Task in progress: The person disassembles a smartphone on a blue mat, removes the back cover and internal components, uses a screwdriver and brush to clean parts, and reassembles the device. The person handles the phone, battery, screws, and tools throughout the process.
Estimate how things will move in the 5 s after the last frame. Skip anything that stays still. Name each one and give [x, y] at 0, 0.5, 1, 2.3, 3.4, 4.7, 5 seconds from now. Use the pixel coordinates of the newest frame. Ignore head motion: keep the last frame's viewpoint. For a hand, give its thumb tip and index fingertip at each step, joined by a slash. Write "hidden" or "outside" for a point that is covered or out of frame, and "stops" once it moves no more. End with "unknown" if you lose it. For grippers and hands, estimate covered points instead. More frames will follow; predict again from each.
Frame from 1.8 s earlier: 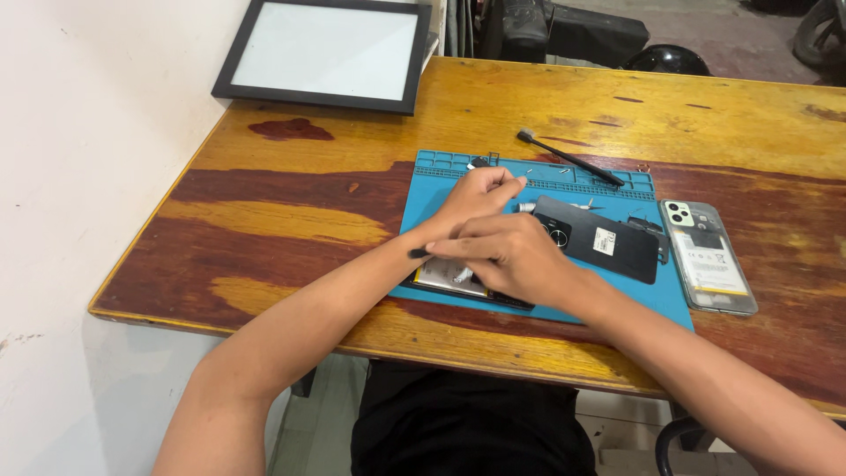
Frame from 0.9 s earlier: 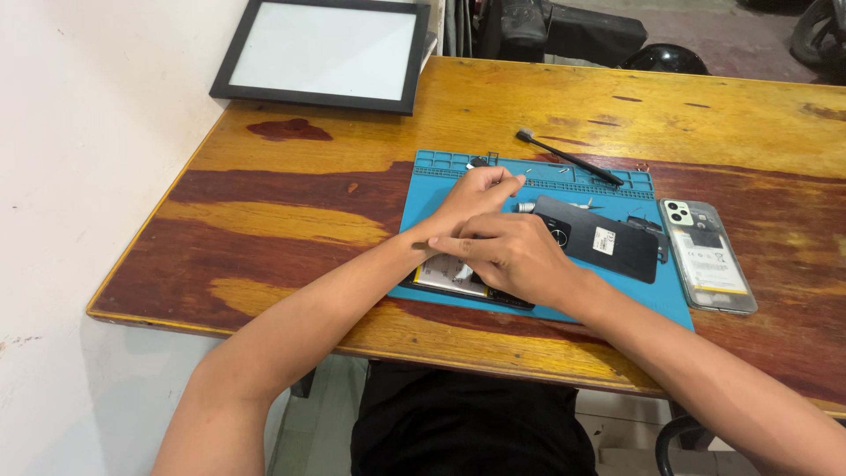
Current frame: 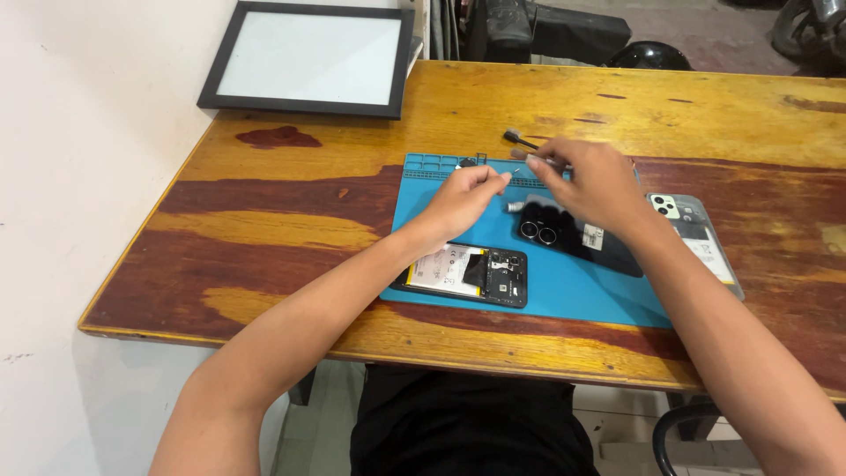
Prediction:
opened smartphone with exposed battery: [460, 274] [460, 274] [460, 274] [462, 278] [454, 254] stops
dark phone back cover with white sticker: [582, 238] [582, 238] [582, 238] [581, 260] stops
gray precision screwdriver: [518, 206] hidden hidden [514, 207] [524, 183] [528, 191] [522, 196]
thin metal pry tool: [527, 161] [547, 199] stops
left hand: [509, 175]/[504, 197] [494, 161]/[500, 170] [495, 161]/[490, 181] [467, 314]/[489, 249] [465, 286]/[467, 225] [495, 253]/[497, 199] [507, 210]/[513, 205]
right hand: [530, 164]/[539, 158] [457, 230]/[444, 191] [432, 287]/[405, 244] [517, 216]/[521, 202] [529, 170]/[526, 147] [521, 182]/[520, 152] [522, 177]/[517, 155]

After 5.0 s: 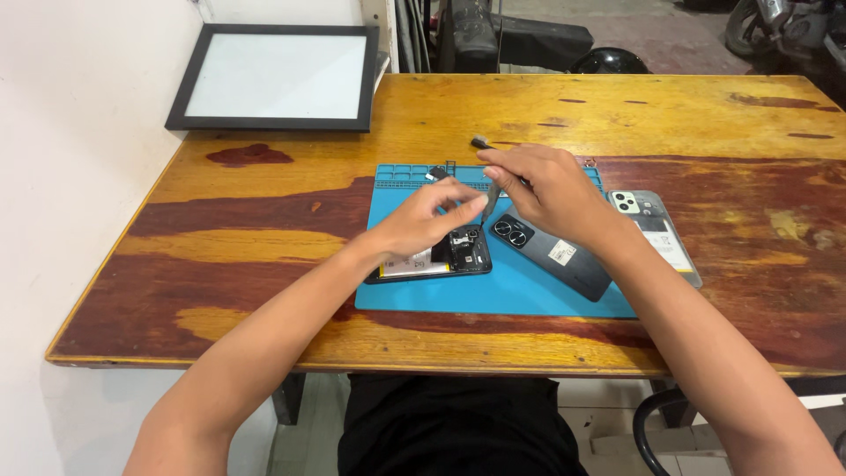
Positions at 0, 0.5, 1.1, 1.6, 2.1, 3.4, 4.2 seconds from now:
gray precision screwdriver: [493, 194] [489, 196] [490, 195] [504, 177] [502, 201] [492, 206] [493, 188]
left hand: [479, 208]/[486, 204] [463, 177]/[476, 199] [485, 196]/[486, 210] [479, 227]/[476, 224] [451, 210]/[453, 206] [460, 175]/[484, 187] [444, 226]/[445, 219]
right hand: [490, 175]/[484, 155] [483, 171]/[479, 155] [486, 167]/[484, 152] [518, 135]/[512, 127] [500, 161]/[498, 163] [489, 174]/[481, 160] [500, 155]/[497, 147]

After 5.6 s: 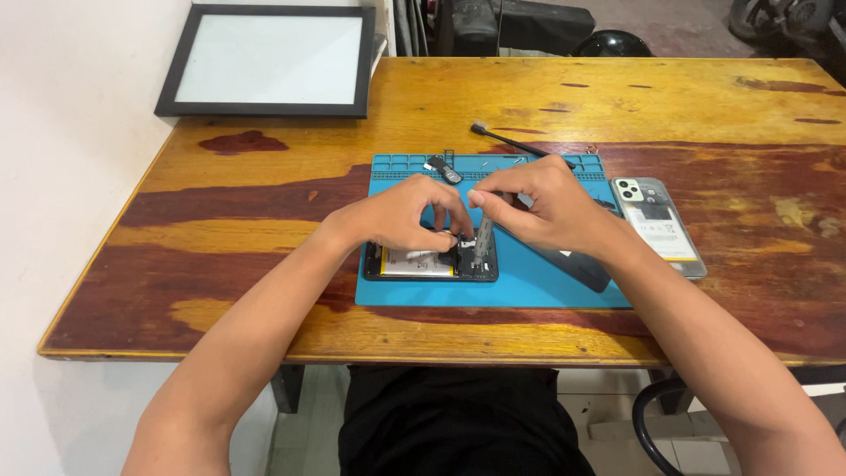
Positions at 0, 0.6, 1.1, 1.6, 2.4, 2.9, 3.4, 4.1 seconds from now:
gray precision screwdriver: [485, 233] [484, 229] [483, 227] [479, 241] [482, 238] [508, 168] [506, 223] [503, 236]
left hand: [449, 244]/[467, 239] [487, 255]/[484, 249] [485, 257]/[487, 248] [481, 244]/[448, 236] [474, 217]/[437, 222] [467, 223]/[467, 219] [456, 210]/[456, 204] [487, 233]/[468, 245]
right hand: [477, 201]/[475, 202] [477, 198]/[473, 194] [478, 196]/[475, 193] [472, 217]/[466, 216] [477, 210]/[472, 212] [530, 120]/[521, 129] [497, 193]/[495, 198] [495, 219]/[491, 221]

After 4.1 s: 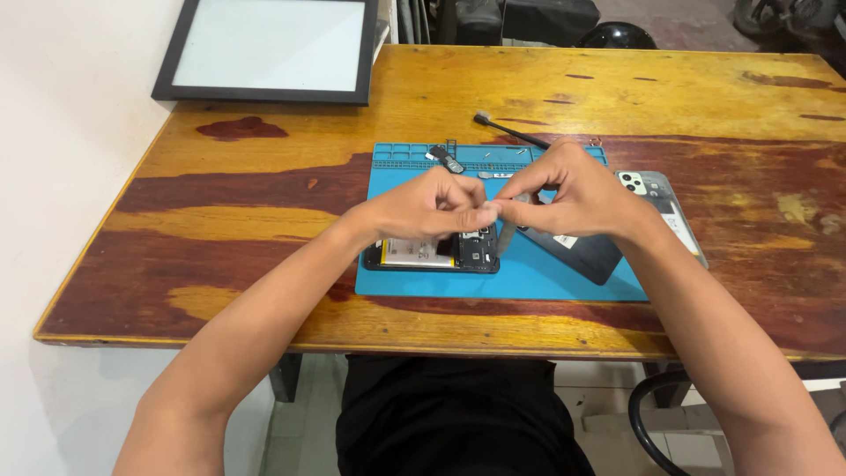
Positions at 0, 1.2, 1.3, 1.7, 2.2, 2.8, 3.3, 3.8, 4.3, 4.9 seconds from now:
gray precision screwdriver: [508, 230] [520, 193] [520, 209] [513, 218] [513, 216] [514, 218] [513, 219] [514, 217] [508, 223] [525, 157]
left hand: [492, 227]/[471, 239] [489, 232]/[482, 228] [494, 225]/[480, 228] [495, 228]/[468, 231] [495, 223]/[454, 236] [495, 222]/[457, 236] [493, 229]/[460, 238] [521, 239]/[508, 241] [510, 236]/[473, 232] [483, 216]/[479, 211]
right hand: [500, 213]/[495, 215] [517, 153]/[520, 169] [513, 167]/[518, 185] [500, 188]/[511, 206] [500, 187]/[511, 205] [502, 186]/[512, 202] [501, 190]/[508, 207] [500, 193]/[502, 201] [499, 206]/[502, 210] [546, 110]/[540, 125]

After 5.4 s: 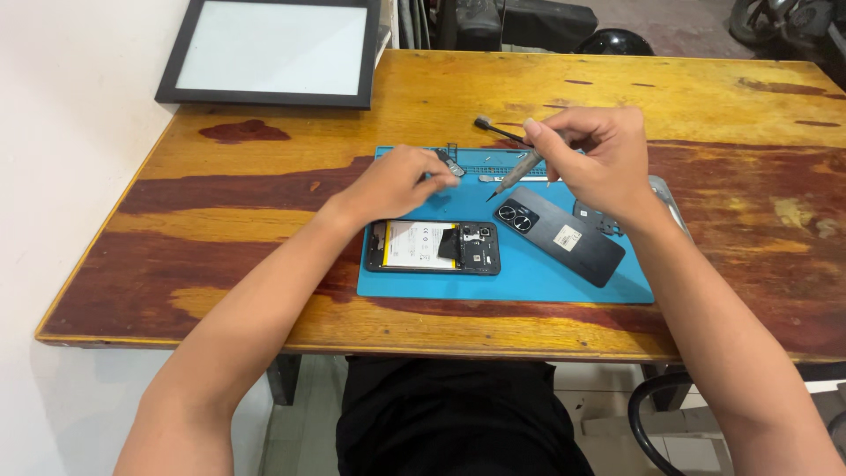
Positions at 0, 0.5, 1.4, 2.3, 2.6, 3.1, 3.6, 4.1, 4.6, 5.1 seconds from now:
opened smartphone with exposed battery: [434, 247] [439, 247] [482, 260] stops
gray precision screwdriver: [524, 167] [526, 168] [501, 206] [523, 214] [523, 216] [520, 225] [520, 223] [522, 223] [530, 216] [537, 160]
left hand: [453, 183]/[456, 182] [407, 277]/[421, 221] [468, 239]/[467, 215] [481, 292]/[488, 242] [480, 292]/[486, 241] [502, 228]/[493, 233] [505, 228]/[509, 243] [502, 218]/[508, 223] [509, 228]/[486, 237] [478, 207]/[477, 204]
right hand: [532, 128]/[530, 141] [534, 131]/[533, 146] [502, 171]/[503, 181] [509, 180]/[522, 193] [508, 183]/[522, 194] [506, 208]/[510, 215] [508, 205]/[507, 213] [511, 202]/[511, 209] [520, 189]/[525, 197] [552, 114]/[549, 133]

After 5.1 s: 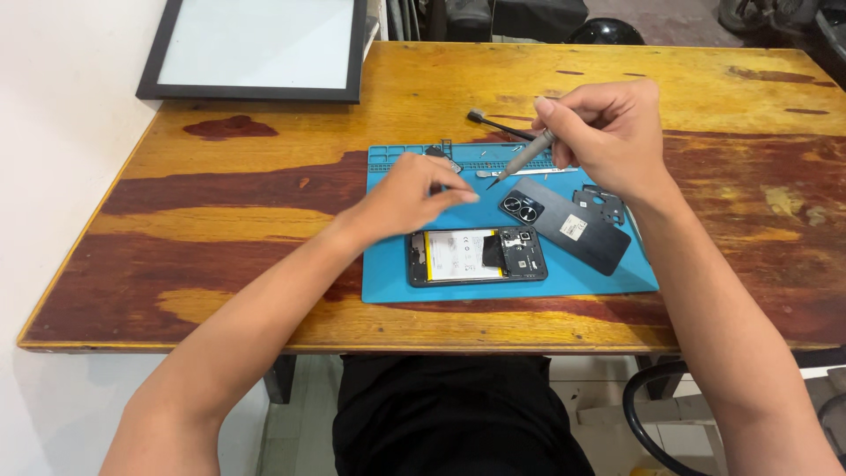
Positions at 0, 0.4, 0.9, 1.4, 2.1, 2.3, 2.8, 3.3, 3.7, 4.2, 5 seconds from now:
gray precision screwdriver: [527, 153] [522, 168] [482, 212] [486, 173] [486, 166] [462, 192] [443, 206] [448, 204] [447, 204] [434, 206] [425, 195]
left hand: [469, 202]/[469, 199] [443, 225]/[434, 214] [447, 211]/[436, 203] [444, 182]/[444, 183] [447, 206]/[445, 196] [448, 195]/[456, 187] [444, 199]/[457, 197] [439, 219]/[450, 209] [437, 226]/[445, 209] [427, 226]/[441, 209] [426, 229]/[431, 200]
right hand: [542, 107]/[539, 126] [525, 132]/[524, 147] [482, 180]/[484, 195] [494, 146]/[492, 155] [500, 140]/[496, 146] [477, 165]/[471, 169] [463, 186]/[459, 187] [463, 187]/[458, 187] [459, 189]/[456, 189] [435, 201]/[432, 182] [423, 170]/[418, 159]

